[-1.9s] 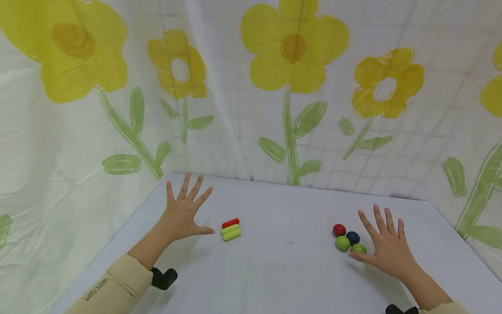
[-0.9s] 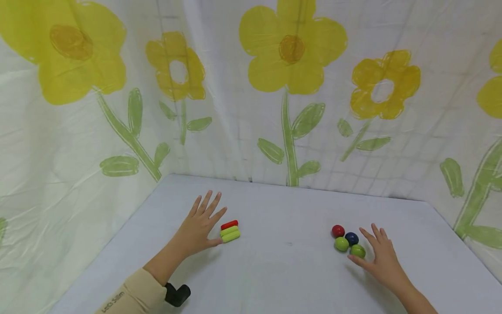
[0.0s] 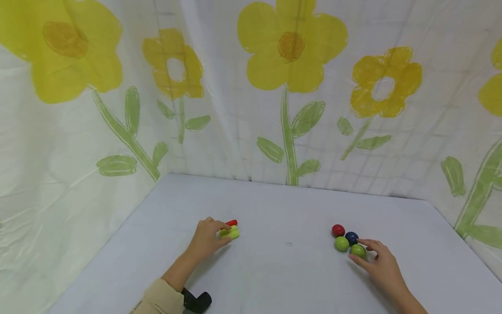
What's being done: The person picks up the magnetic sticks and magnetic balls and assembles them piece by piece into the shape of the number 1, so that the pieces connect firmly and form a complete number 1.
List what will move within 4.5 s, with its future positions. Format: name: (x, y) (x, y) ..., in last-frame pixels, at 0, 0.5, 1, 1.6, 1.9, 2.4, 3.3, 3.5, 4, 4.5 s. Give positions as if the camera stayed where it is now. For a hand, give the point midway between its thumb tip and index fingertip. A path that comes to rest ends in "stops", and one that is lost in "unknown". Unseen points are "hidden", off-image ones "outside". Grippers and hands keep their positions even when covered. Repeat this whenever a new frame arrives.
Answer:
yellow-green magnetic stick: (231, 235) (231, 237) (231, 238) (232, 238) (234, 239) (238, 240) (262, 248) (264, 249) (275, 250) (285, 250)
left hand: (227, 236) (227, 239) (227, 241) (228, 243) (230, 243) (234, 244) (258, 250) (260, 251) (271, 252) (283, 253)

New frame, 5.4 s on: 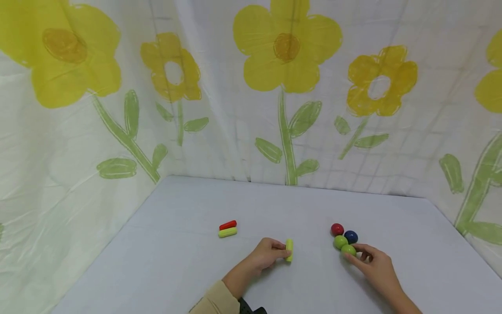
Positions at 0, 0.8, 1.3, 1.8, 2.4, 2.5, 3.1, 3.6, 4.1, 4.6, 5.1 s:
green magnetic ball: (348, 251) (327, 247) (316, 240) (303, 233) (290, 227) (289, 228) (288, 232) (288, 235) stops
right hand: (345, 251) (323, 247) (312, 240) (299, 233) (286, 228) (285, 228) (284, 232) (283, 235) (284, 236) (287, 235) (306, 234)

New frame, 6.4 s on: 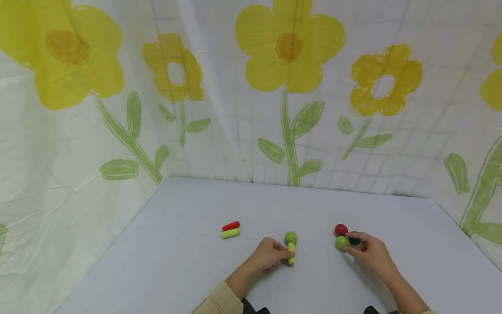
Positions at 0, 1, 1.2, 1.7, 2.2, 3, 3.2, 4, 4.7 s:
green magnetic ball: (342, 243) (339, 246) (338, 247) (334, 250) (321, 254) (305, 263) (301, 265) (295, 270) (292, 270)
right hand: (343, 244) (337, 247) (336, 248) (331, 250) (319, 256) (302, 264) (298, 265) (293, 271) (288, 269)

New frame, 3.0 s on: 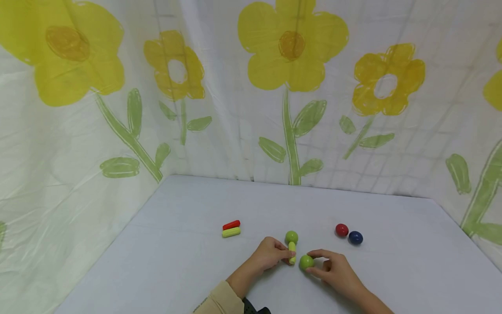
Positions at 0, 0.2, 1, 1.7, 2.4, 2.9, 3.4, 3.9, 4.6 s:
green magnetic ball: (307, 263) (302, 265) (296, 269) stops
left hand: (290, 257) (290, 257) (290, 257) (290, 257) (290, 256) (290, 255) (278, 242) (254, 226) (229, 229)
right hand: (303, 263) (299, 265) (294, 270) stops

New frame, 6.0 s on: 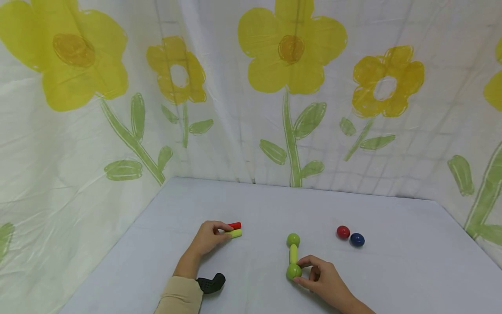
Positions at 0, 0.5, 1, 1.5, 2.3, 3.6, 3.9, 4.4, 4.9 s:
yellow-green magnetic stick: (294, 255) (294, 255) (294, 255) (294, 255) (293, 250) (292, 238) stops
yellow-green magnetic stick: (235, 234) (233, 234) (233, 234) (232, 234) (241, 238) (273, 258) (275, 260) (278, 264) (279, 265)
green magnetic ball: (293, 240) (293, 240) (293, 240) (293, 240) (292, 236) (292, 226) stops
green magnetic ball: (293, 272) (293, 271) (293, 272) (293, 272) (293, 267) (291, 254) stops
left hand: (228, 234) (229, 236) (229, 237) (229, 236) (238, 238) (272, 257) (274, 260) (278, 264) (280, 265)
right hand: (292, 273) (292, 273) (292, 273) (292, 272) (291, 268) (289, 254) stops

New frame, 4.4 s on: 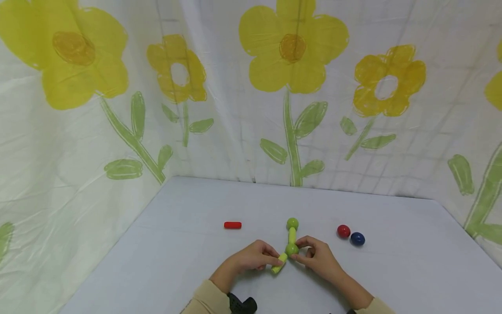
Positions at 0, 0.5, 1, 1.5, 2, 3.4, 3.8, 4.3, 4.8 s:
yellow-green magnetic stick: (279, 263) (280, 264) (282, 262) (282, 262) (286, 265) (292, 267) stops
left hand: (278, 263) (281, 264) (281, 263) (281, 263) (285, 266) (291, 267) stops

